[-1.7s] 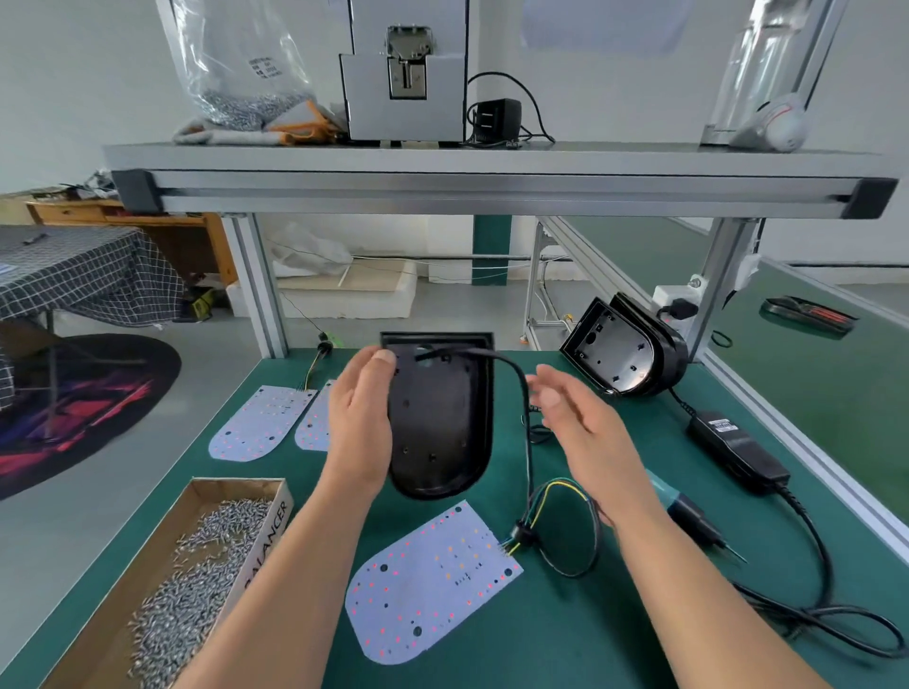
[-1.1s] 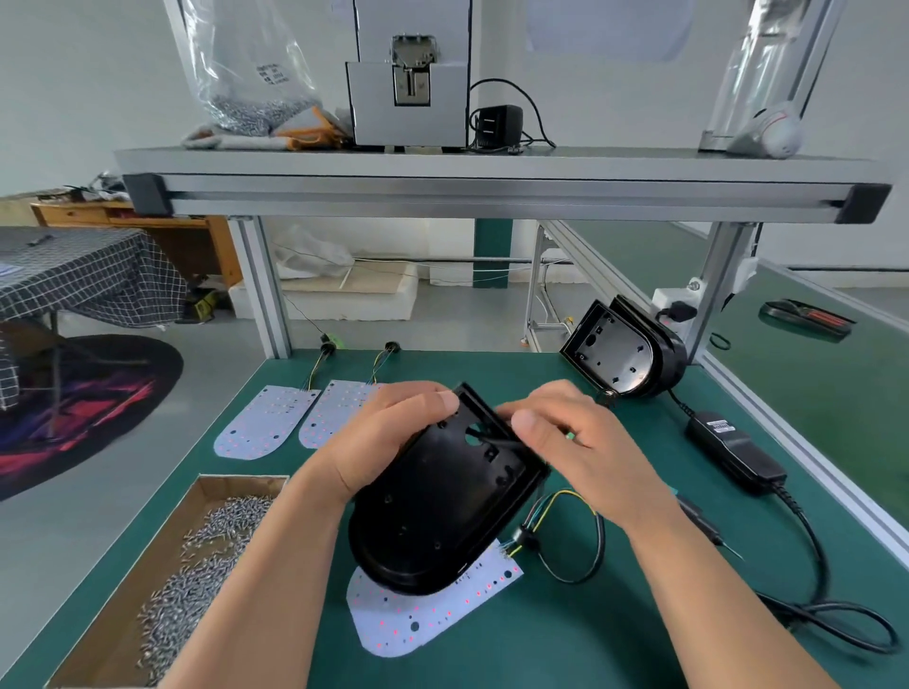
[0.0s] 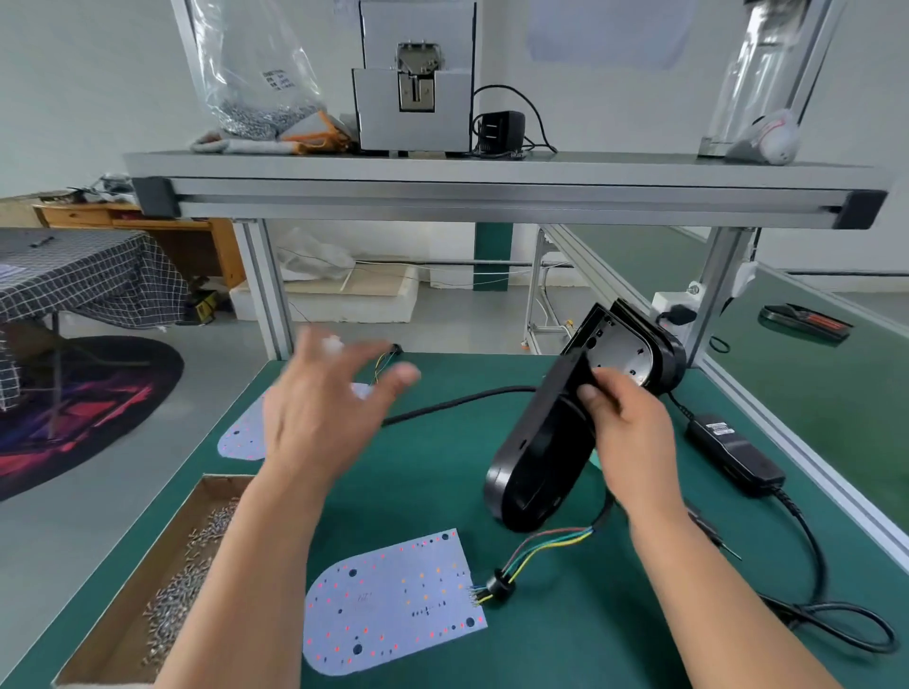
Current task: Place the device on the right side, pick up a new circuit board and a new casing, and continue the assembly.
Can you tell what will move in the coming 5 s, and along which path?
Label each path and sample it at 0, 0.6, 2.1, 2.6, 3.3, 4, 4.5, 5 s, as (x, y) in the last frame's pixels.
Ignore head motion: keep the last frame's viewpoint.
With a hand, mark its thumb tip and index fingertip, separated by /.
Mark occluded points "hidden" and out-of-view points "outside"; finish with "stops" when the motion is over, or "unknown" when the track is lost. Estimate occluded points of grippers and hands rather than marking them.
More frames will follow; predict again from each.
black plastic casing: (543, 443) (576, 425) (479, 458) (480, 456) (503, 454) (502, 452) (512, 432) (517, 433)
white LED circuit board with black cable: (393, 602) (567, 538) (537, 543) (557, 524) (578, 503) (568, 512) (580, 512) (570, 512)
left hand: (401, 361)/(382, 345) (323, 377)/(314, 412) (470, 412)/(485, 388) (458, 377)/(487, 402) (516, 404)/(516, 377) (497, 410)/(487, 378) (516, 424)/(504, 364) (525, 435)/(510, 377)
right hand: (585, 387)/(573, 382) (629, 381)/(614, 375) (524, 431)/(535, 409) (530, 419)/(530, 392) (539, 408)/(552, 411) (520, 395)/(492, 386) (510, 396)/(510, 389) (512, 397)/(504, 394)

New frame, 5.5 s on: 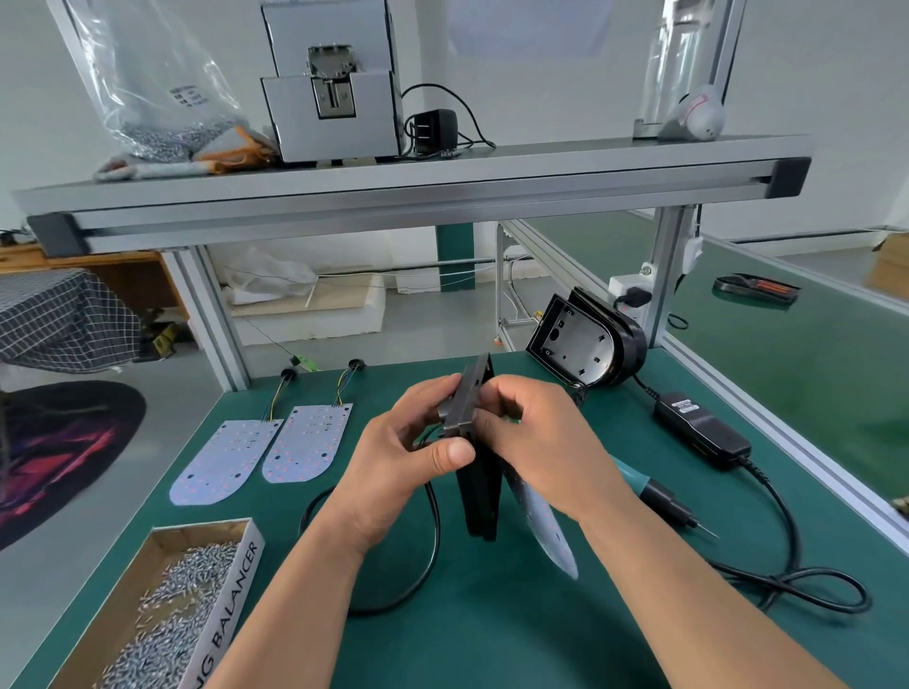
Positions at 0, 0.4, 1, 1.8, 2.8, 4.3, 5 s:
black plastic casing: (476, 450) (476, 448) (480, 444) (488, 445) (481, 451) (485, 443) (497, 481)
left hand: (479, 440)/(469, 379) (488, 448)/(474, 385) (491, 448)/(473, 376) (503, 443)/(478, 378) (468, 427)/(461, 377) (498, 443)/(471, 379) (467, 422)/(472, 412)
right hand: (461, 414)/(458, 419) (471, 417)/(465, 420) (480, 416)/(480, 422) (488, 419)/(475, 407) (474, 409)/(464, 401) (484, 418)/(468, 408) (533, 401)/(485, 375)

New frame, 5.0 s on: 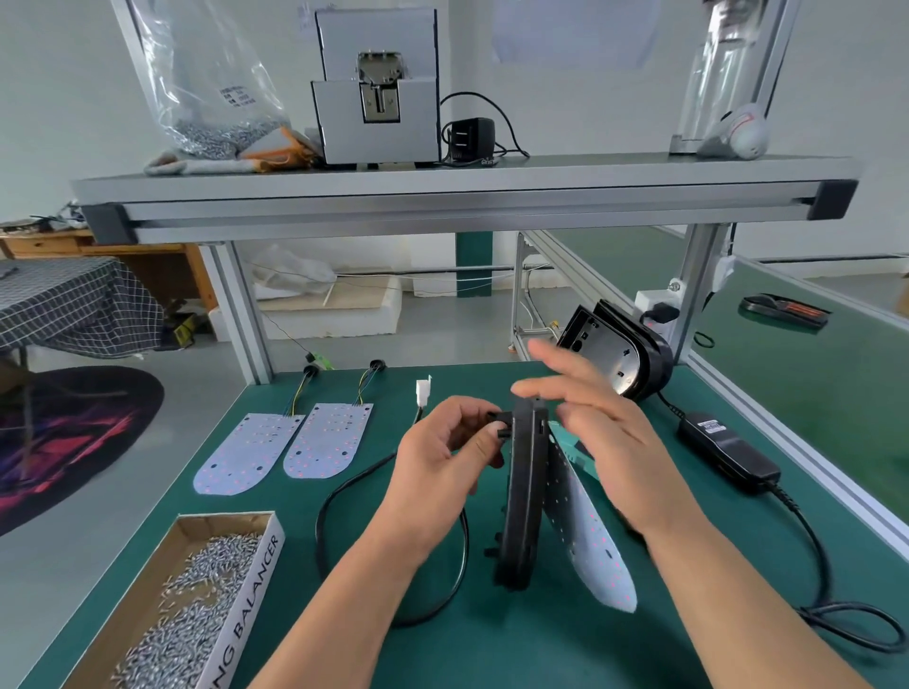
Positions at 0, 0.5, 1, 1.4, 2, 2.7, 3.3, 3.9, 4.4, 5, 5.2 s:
black plastic casing: (523, 490) (522, 502) (505, 501) (494, 494) (506, 475) (501, 475) (507, 477) (503, 473) (512, 466) (520, 464) (523, 455)
white LED circuit board with black cable: (585, 533) (586, 544) (539, 561) (556, 554) (570, 535) (578, 501) (552, 503) (548, 498) (539, 494) (537, 469) (531, 467)
left hand: (495, 429)/(499, 419) (480, 414)/(493, 420) (474, 414)/(484, 417) (462, 404)/(474, 411) (538, 484)/(514, 391) (479, 416)/(487, 387) (471, 432)/(494, 410) (476, 431)/(484, 449) (480, 424)/(493, 457) (475, 426)/(509, 438) (496, 418)/(516, 421)
right hand: (563, 412)/(517, 383) (547, 426)/(518, 409) (547, 433)/(515, 402) (525, 458)/(524, 386) (557, 437)/(578, 462) (567, 430)/(555, 440) (562, 441)/(551, 453) (564, 428)/(553, 410) (547, 432)/(558, 425) (565, 419)/(581, 418) (564, 415)/(580, 422)

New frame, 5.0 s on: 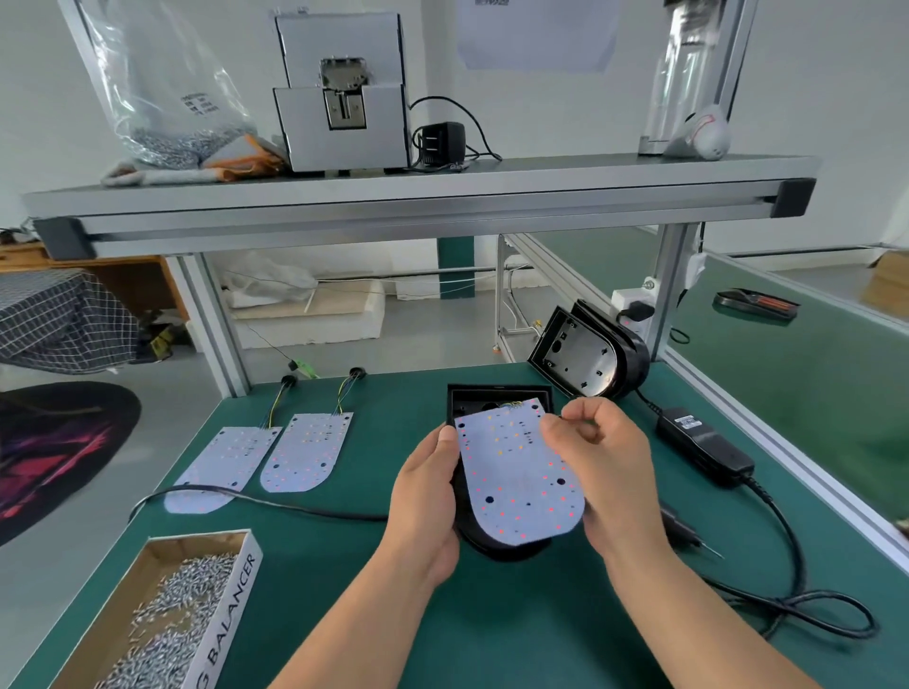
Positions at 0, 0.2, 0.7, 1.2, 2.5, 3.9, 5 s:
black plastic casing: (500, 469) (502, 460) (497, 453) (483, 463) (489, 460) (545, 440) (460, 448)
white LED circuit board with black cable: (517, 473) (510, 471) (497, 471) (504, 489) (490, 469) (537, 445) (464, 451)
left hand: (454, 432)/(488, 443) (474, 424)/(495, 425) (438, 415)/(473, 441) (428, 427)/(461, 454) (464, 435)/(474, 434) (342, 440)/(362, 409) (441, 432)/(451, 457)
right hand: (543, 421)/(558, 420) (541, 418)/(557, 424) (528, 426)/(543, 407) (528, 450)/(521, 431) (530, 423)/(564, 376) (575, 404)/(568, 396) (500, 439)/(517, 387)

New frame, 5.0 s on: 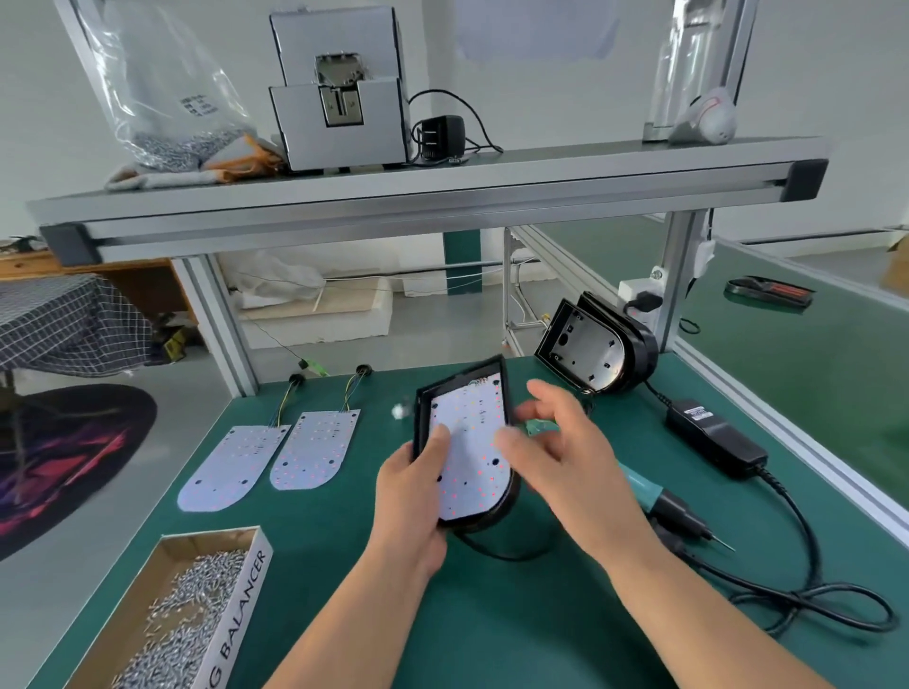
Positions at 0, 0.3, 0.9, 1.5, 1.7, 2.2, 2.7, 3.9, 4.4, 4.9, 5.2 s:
black plastic casing: (466, 443) (487, 424) (492, 420) (490, 411) (490, 419) (501, 430) (481, 438) (483, 444) (477, 433) (487, 426) (477, 431)
white LED circuit board with black cable: (470, 446) (489, 426) (492, 421) (492, 413) (490, 421) (500, 431) (475, 407) (480, 410) (475, 424) (487, 427) (477, 432)
left hand: (446, 428)/(457, 452) (474, 465)/(473, 421) (487, 471)/(482, 419) (468, 435)/(476, 413) (448, 425)/(469, 418) (463, 427)/(471, 454) (449, 421)/(473, 432) (452, 442)/(470, 442) (473, 437)/(482, 431) (464, 446)/(465, 421) (475, 425)/(461, 406)
right hand: (503, 434)/(521, 382) (503, 470)/(507, 406) (503, 477)/(519, 425) (501, 457)/(521, 405) (484, 482)/(522, 380) (500, 494)/(492, 454) (525, 430)/(503, 408) (526, 426)/(516, 422) (513, 469)/(498, 463) (504, 475)/(502, 431) (502, 473)/(494, 440)

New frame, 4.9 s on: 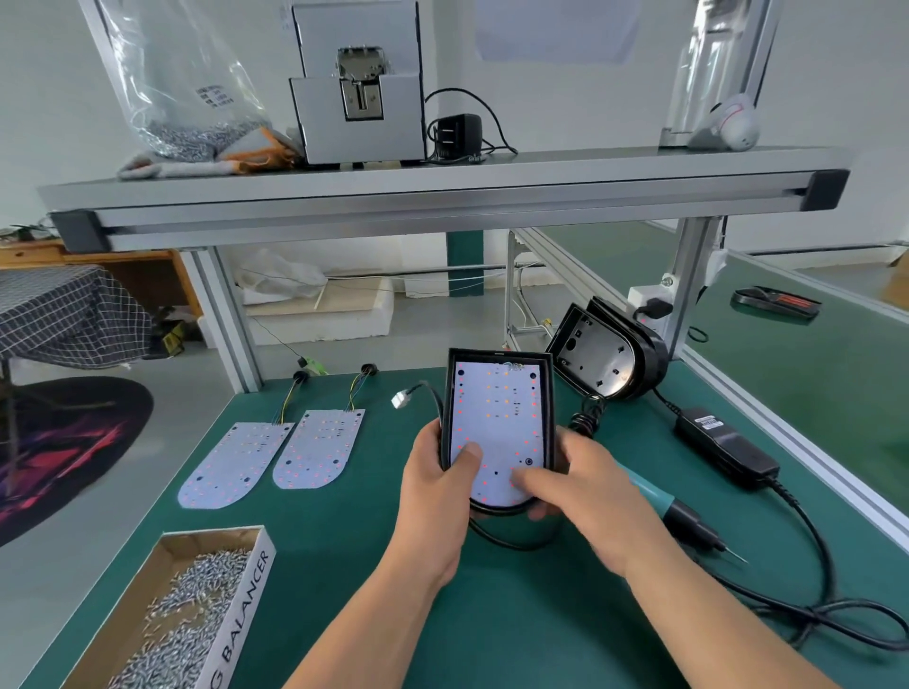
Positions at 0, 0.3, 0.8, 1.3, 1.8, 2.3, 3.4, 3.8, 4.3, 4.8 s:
black plastic casing: (498, 429) (490, 433) (478, 435) (497, 468) (493, 470) (494, 470) (499, 471) (500, 472) (504, 472) (493, 463)
left hand: (474, 449)/(476, 423) (489, 428)/(473, 408) (510, 437)/(508, 415) (507, 460)/(525, 460) (493, 454)/(519, 463) (501, 454)/(521, 466) (519, 465)/(532, 458) (507, 459)/(528, 463) (516, 462)/(529, 462) (521, 454)/(519, 437)
right hand: (516, 479)/(513, 434) (515, 477)/(507, 443) (479, 495)/(484, 431) (544, 428)/(538, 403) (550, 430)/(555, 418) (546, 433)/(549, 422) (552, 428)/(543, 418) (552, 427)/(549, 408) (552, 427)/(548, 409) (543, 428)/(536, 401)

